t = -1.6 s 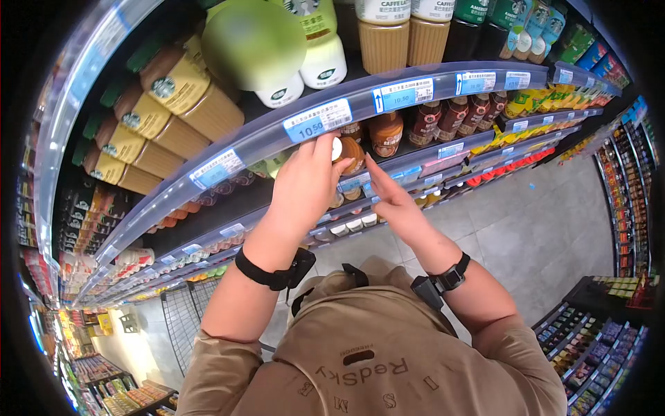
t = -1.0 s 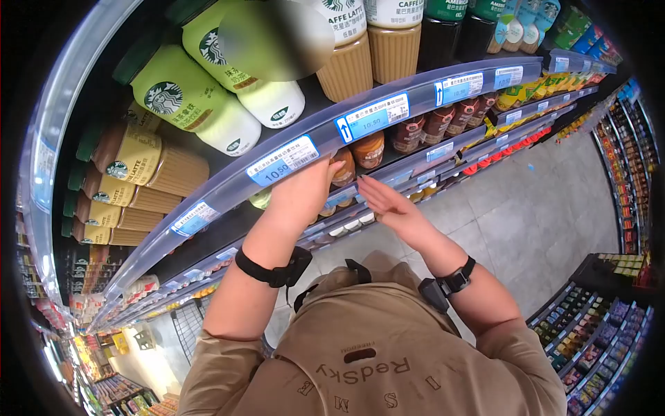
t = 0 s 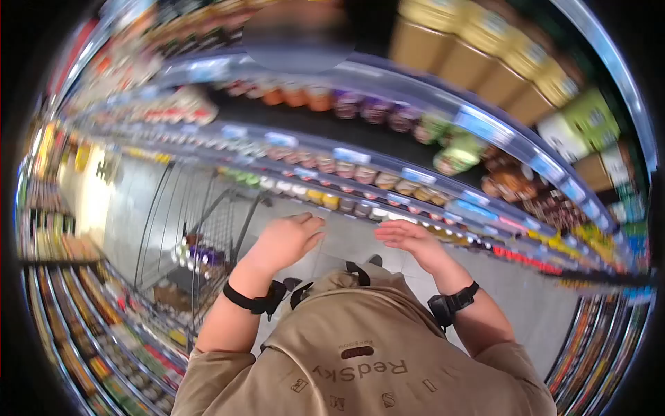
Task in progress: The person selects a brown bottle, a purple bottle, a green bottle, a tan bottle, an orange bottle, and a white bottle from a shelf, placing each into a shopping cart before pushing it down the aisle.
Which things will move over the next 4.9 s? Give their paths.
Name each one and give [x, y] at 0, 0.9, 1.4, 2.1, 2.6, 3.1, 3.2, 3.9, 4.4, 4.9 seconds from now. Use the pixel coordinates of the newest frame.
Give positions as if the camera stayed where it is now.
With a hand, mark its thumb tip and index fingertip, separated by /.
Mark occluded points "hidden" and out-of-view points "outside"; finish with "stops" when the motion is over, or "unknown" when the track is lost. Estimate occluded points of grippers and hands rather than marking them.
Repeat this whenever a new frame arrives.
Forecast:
brown latte bottle: hidden [190, 240] [190, 240] [188, 238] [169, 258] [157, 278] [156, 276] [323, 223] [493, 198] [496, 176]
left hand: [320, 236]/[319, 226] [168, 300]/[168, 299] [176, 248]/[174, 248] [185, 238]/[182, 240] [161, 264]/[162, 262] [140, 285]/[142, 279] [137, 282]/[138, 275] [300, 195]/[306, 183] [506, 205]/[509, 182] [509, 187]/[511, 161]
right hand: [394, 241]/[381, 226] [168, 253]/[166, 256] [187, 225]/[190, 228] [196, 232]/[199, 233] [174, 240]/[179, 241] [155, 278]/[156, 262] [162, 281]/[159, 262] [353, 264]/[355, 231] [498, 244]/[489, 221] [506, 219]/[496, 193]

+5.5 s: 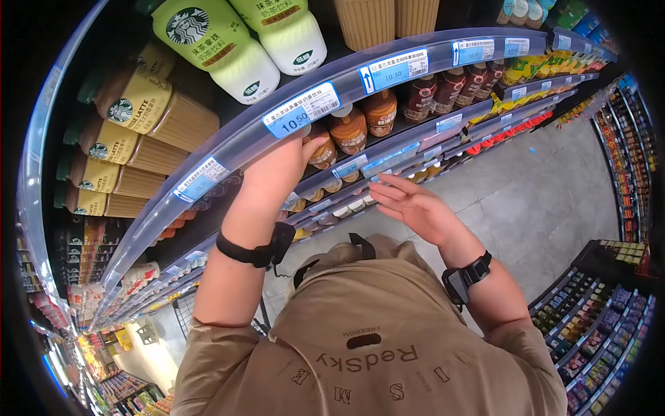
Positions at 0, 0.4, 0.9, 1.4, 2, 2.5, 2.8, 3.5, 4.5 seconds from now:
purple drink bottle: [253, 343] [253, 343] [253, 343] [253, 343] [253, 343] [253, 343] [253, 343] [251, 343] [216, 400]
left hand: [323, 142]/[303, 112] [327, 138]/[298, 113] [267, 221]/[259, 209] [202, 355]/[199, 354] outside [236, 381]/[236, 381] [242, 356]/[242, 353] [247, 345]/[248, 344] [212, 406]/[210, 405]
right hand: [406, 202]/[381, 178] [422, 222]/[401, 199] [393, 232]/[372, 212] [256, 292]/[249, 286] [213, 375]/[215, 372] [207, 361]/[212, 362] [236, 340]/[240, 340] [256, 332]/[261, 331] [214, 388]/[221, 385]

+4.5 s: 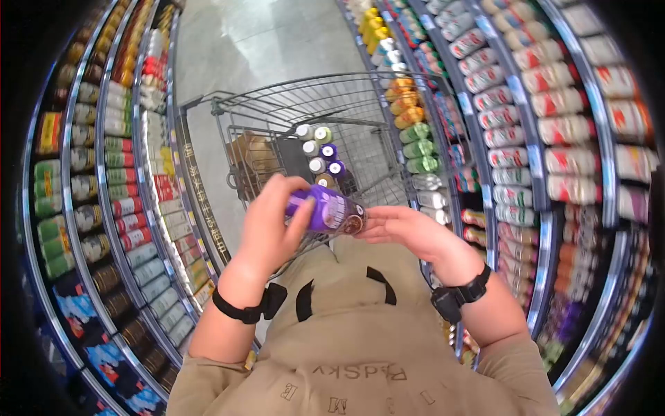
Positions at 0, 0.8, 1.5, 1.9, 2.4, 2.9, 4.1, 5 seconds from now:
purple drink bottle: [326, 210] [490, 317] [554, 349] [547, 344] stops
left hand: [311, 203]/[305, 187] [498, 334]/[519, 313] [558, 357]/[565, 357] [553, 353]/[559, 348] [552, 353]/[560, 349] [547, 314]/[555, 308] [328, 187]/[327, 179] [342, 174]/[342, 168]
right hand: [376, 226]/[359, 217] [492, 335]/[489, 313] [532, 369]/[540, 352] [534, 366]/[544, 350] [529, 373]/[535, 358] [522, 357]/[526, 341] [375, 159]/[364, 155] [344, 167]/[342, 167]

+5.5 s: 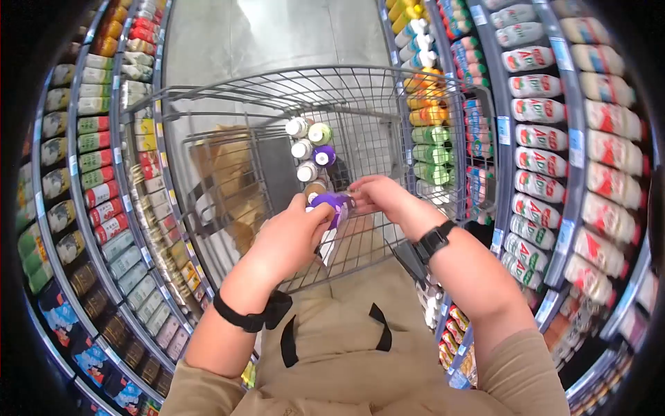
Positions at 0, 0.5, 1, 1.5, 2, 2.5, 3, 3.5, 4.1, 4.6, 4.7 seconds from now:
purple drink bottle: [329, 206] [359, 373] [462, 410] [507, 407] [520, 397] [518, 394] [521, 389] stops
left hand: [324, 227]/[324, 217] [342, 379]/[351, 357] outside/[482, 408] [515, 411]/[524, 406] [521, 404]/[529, 400] [521, 402]/[530, 399] [523, 397]/[535, 393] [402, 373]/[405, 356] [301, 284]/[296, 266] [331, 163]/[322, 145] [328, 160]/[318, 146]
right hand: [359, 190]/[350, 189] [407, 346]/[394, 326] [461, 405]/[465, 391] outside/[493, 407] outside/[511, 408] outside/[500, 403] outside/[496, 404] [477, 396]/[480, 381] [420, 296]/[402, 281] [358, 154]/[350, 151] [347, 153]/[340, 148]

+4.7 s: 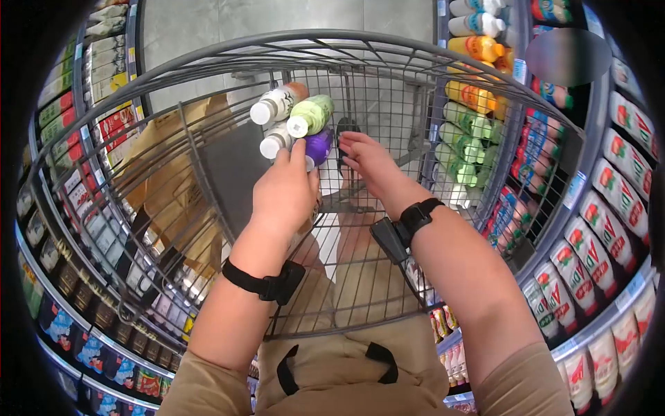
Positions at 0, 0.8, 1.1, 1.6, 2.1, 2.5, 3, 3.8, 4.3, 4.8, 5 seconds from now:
purple drink bottle: [318, 148] [330, 174] [300, 263] [304, 413] outside outside outside [473, 415] [479, 415] stops
left hand: [313, 174]/[301, 146] [331, 202]/[314, 171] [276, 330]/[258, 298] outside outside outside outside outside outside outside outside
right hand: [349, 150]/[341, 134] [351, 162]/[346, 151] [365, 270]/[354, 235] outside outside outside outside outside outside outside outside

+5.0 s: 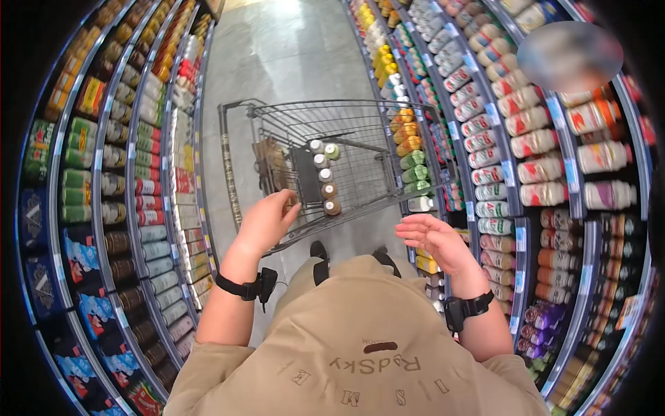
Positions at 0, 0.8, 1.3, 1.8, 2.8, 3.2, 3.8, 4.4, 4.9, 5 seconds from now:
light green drink bottle: [331, 151] [331, 151] [335, 148] [347, 153] [478, 312] [512, 374] [527, 368] stops
left hand: [299, 208]/[293, 199] [332, 148]/[323, 141] [338, 150]/[330, 144] [349, 159]/[350, 148] [484, 322]/[499, 305] [521, 383]/[530, 378] [532, 379]/[541, 376] [535, 375]/[546, 373] [525, 341]/[532, 337] [523, 335]/[530, 331]
right hand: [421, 238]/[405, 220] [353, 149]/[350, 150] [344, 153]/[341, 150] [359, 156]/[354, 151] [478, 350]/[489, 323] [493, 396]/[503, 378] [506, 397]/[529, 383] outside/[508, 411] outside outside/[507, 413]

